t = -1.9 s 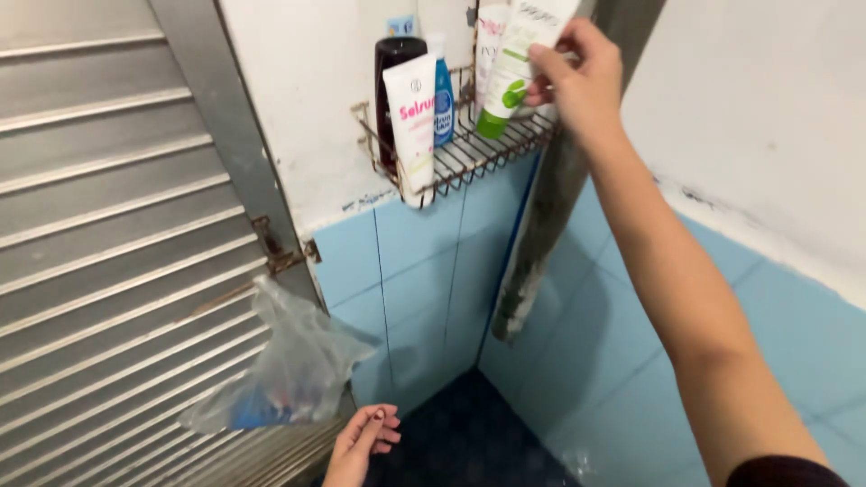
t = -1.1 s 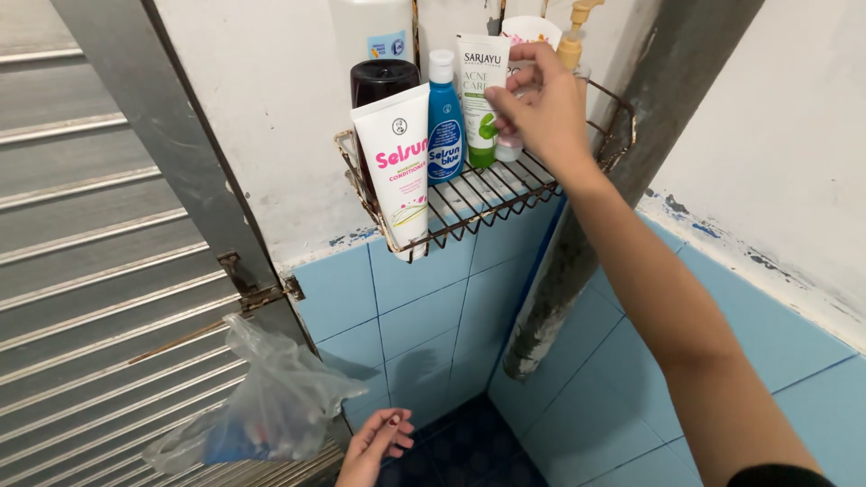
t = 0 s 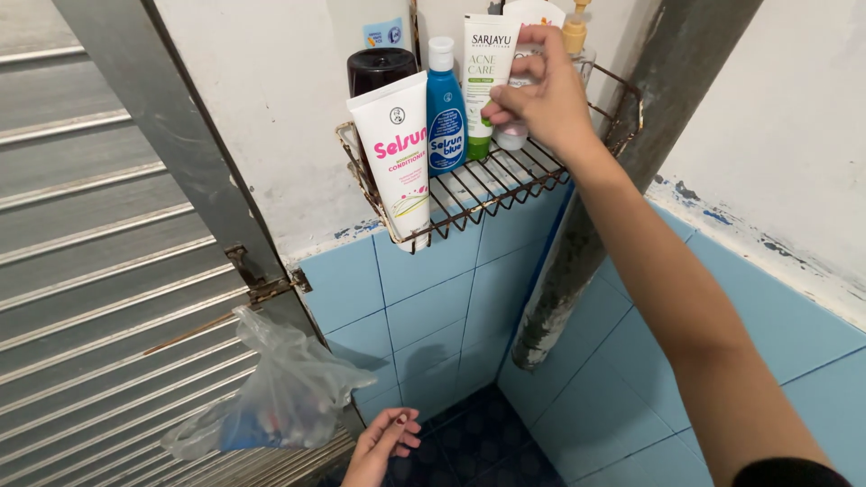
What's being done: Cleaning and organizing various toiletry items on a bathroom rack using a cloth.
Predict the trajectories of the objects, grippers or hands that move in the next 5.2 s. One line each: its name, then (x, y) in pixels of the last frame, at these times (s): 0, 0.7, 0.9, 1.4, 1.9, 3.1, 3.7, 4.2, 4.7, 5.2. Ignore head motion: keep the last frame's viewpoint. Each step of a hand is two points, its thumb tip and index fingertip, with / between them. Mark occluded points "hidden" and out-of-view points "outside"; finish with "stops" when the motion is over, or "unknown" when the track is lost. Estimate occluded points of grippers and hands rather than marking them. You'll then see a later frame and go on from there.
left hand: (400, 418)/(414, 414) (396, 422)/(410, 416) (395, 423)/(410, 418) (395, 423)/(411, 418) (417, 451)/(426, 463) outside unknown
right hand: (498, 88)/(516, 42) (500, 31)/(498, 18) (499, 34)/(494, 20) (523, 14)/(541, 10) (570, 353)/(567, 338) unknown

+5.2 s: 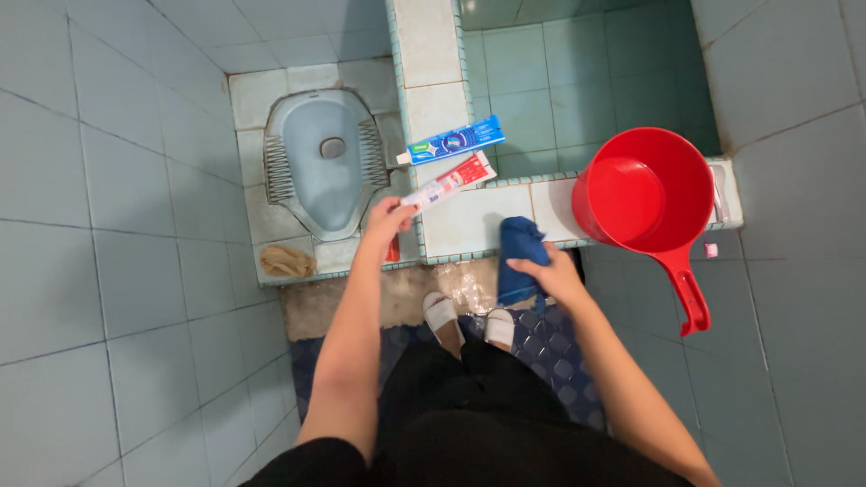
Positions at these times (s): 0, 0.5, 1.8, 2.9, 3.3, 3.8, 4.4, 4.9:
red and white Pepsodent toothpaste tube: (448, 184) (477, 252) (587, 413) outside (522, 458) (548, 470) (485, 425) (556, 416)
blue cloth: (521, 257) (538, 246) (714, 221) (576, 333) (637, 324) (569, 309) (613, 312) (612, 350)
left hand: (415, 208)/(410, 203) (459, 286)/(446, 276) (518, 452)/(497, 438) outside outside/(488, 466) outside/(513, 466) (480, 442)/(500, 426) (519, 410)/(582, 463)
right hand: (513, 264)/(520, 254) (538, 294)/(556, 246) (706, 294)/(749, 280) (584, 395)/(575, 384) (685, 390)/(633, 336) (579, 357)/(568, 348) (664, 347)/(613, 299) (615, 463)/(614, 336)

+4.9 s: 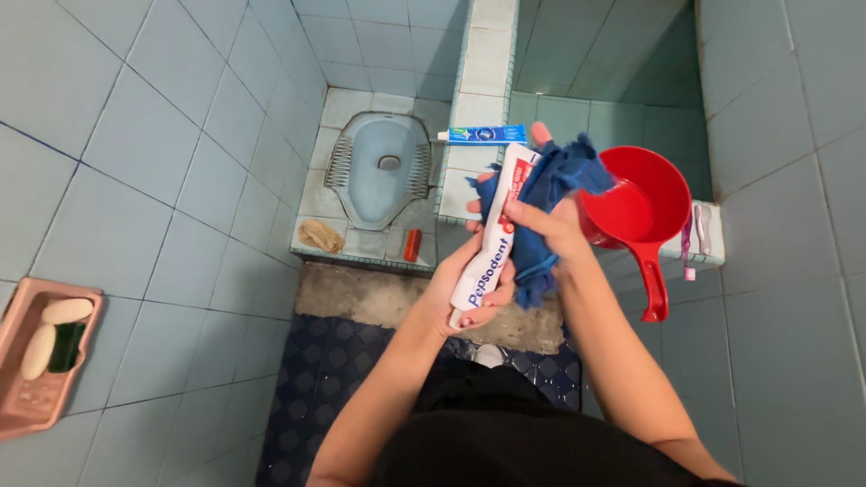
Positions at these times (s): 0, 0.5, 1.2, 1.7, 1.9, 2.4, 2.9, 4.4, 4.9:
red and white Pepsodent toothpaste tube: (495, 237) (496, 225) (489, 265) (503, 217) (481, 179) (421, 189) (434, 163) (426, 202) (442, 201)
blue cloth: (548, 203) (602, 165) (517, 211) (597, 188) (498, 213) (489, 251) (465, 223) (518, 235) (512, 213)
left hand: (470, 228)/(506, 275) (483, 276)/(498, 212) (486, 291)/(504, 217) (485, 255)/(504, 201) (471, 196)/(473, 172) (392, 184)/(445, 164) (424, 179)/(464, 156) (409, 183)/(437, 180) (423, 178)/(455, 175)
right hand: (517, 200)/(537, 131) (632, 115)/(603, 121) (524, 169)/(521, 156) (654, 156)/(595, 145) (502, 188)/(486, 189) (474, 253)/(471, 244) (441, 227)/(465, 196) (509, 209)/(502, 206) (480, 234)/(484, 193)

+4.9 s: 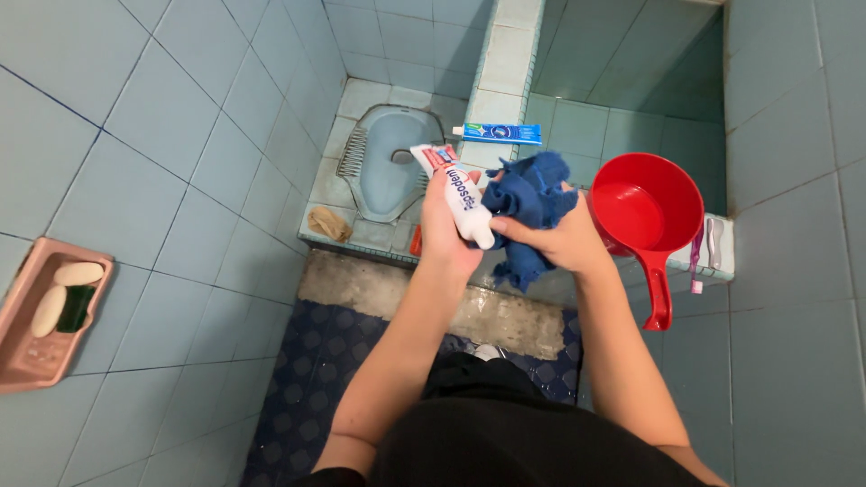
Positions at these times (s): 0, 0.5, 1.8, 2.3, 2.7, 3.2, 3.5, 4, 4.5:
red and white Pepsodent toothpaste tube: (457, 195) (464, 192) (510, 219) (503, 215) (492, 213) (477, 214) (460, 221) (498, 238) (478, 216)
blue cloth: (528, 210) (537, 215) (563, 203) (579, 204) (641, 173) (662, 118) (500, 175) (544, 223) (632, 161)
left hand: (440, 171)/(472, 170) (442, 176)/(472, 175) (499, 265)/(500, 263) (467, 239)/(474, 247) (446, 243)/(454, 250) (438, 238)/(437, 248) (483, 235)/(469, 221) (481, 245)/(468, 231) (417, 182)/(432, 212)
right hand: (494, 228)/(501, 188) (499, 229)/(517, 187) (541, 178)/(530, 165) (575, 179)/(575, 176) (629, 172)/(618, 152) (629, 136)/(619, 97) (498, 224)/(491, 173) (552, 260)/(529, 247) (612, 199)/(596, 172)

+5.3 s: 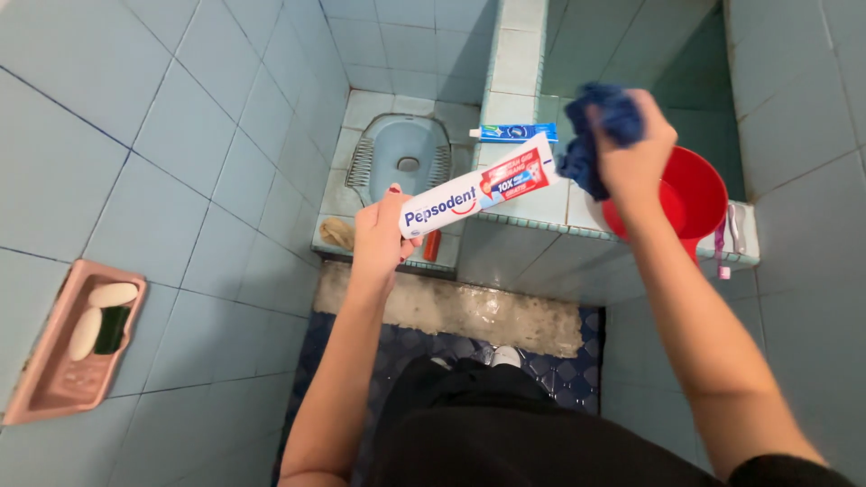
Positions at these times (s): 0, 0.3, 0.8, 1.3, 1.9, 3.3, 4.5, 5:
red and white Pepsodent toothpaste tube: (474, 192) (500, 175) (501, 205) (473, 224) (455, 273) outside hidden hidden
blue cloth: (598, 135) (527, 233) (535, 218) (609, 179) (496, 195) hidden hidden hidden
left hand: (393, 188)/(426, 209) (419, 190)/(453, 206) (433, 219)/(453, 232) (413, 253)/(440, 263) (407, 315)/(439, 318) outside outside outside
right hand: (579, 122)/(583, 106) (549, 184)/(514, 160) (531, 174)/(527, 168) (618, 138)/(624, 146) (503, 203)/(505, 172) outside unknown

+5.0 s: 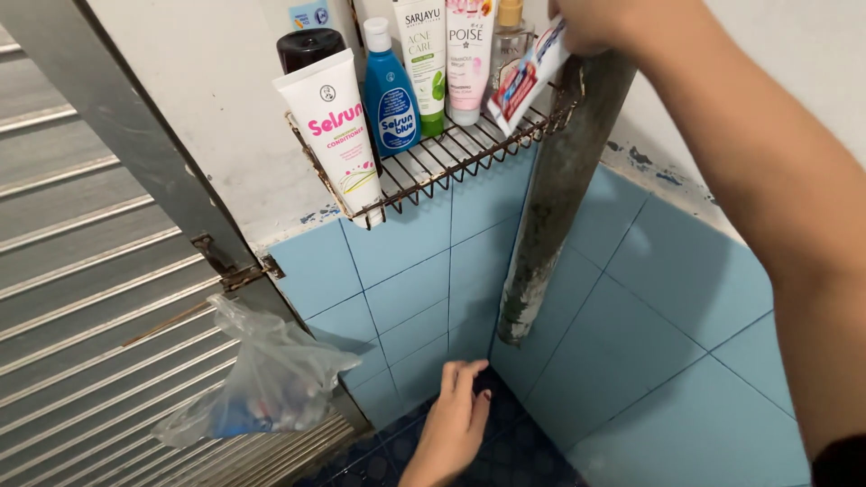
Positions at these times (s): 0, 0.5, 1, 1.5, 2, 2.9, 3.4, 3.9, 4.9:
red and white Pepsodent toothpaste tube: (543, 108) (527, 101) (513, 95) (521, 64) (470, 126) (475, 142) (454, 142) (442, 144) (433, 155)
left hand: (485, 393)/(483, 362) (492, 393)/(490, 368) (498, 399)/(498, 377) (493, 398)/(493, 378) (502, 409)/(502, 389) (495, 410)/(495, 394) (488, 414)/(487, 397) (483, 417)/(483, 400) (350, 463)/(363, 443)

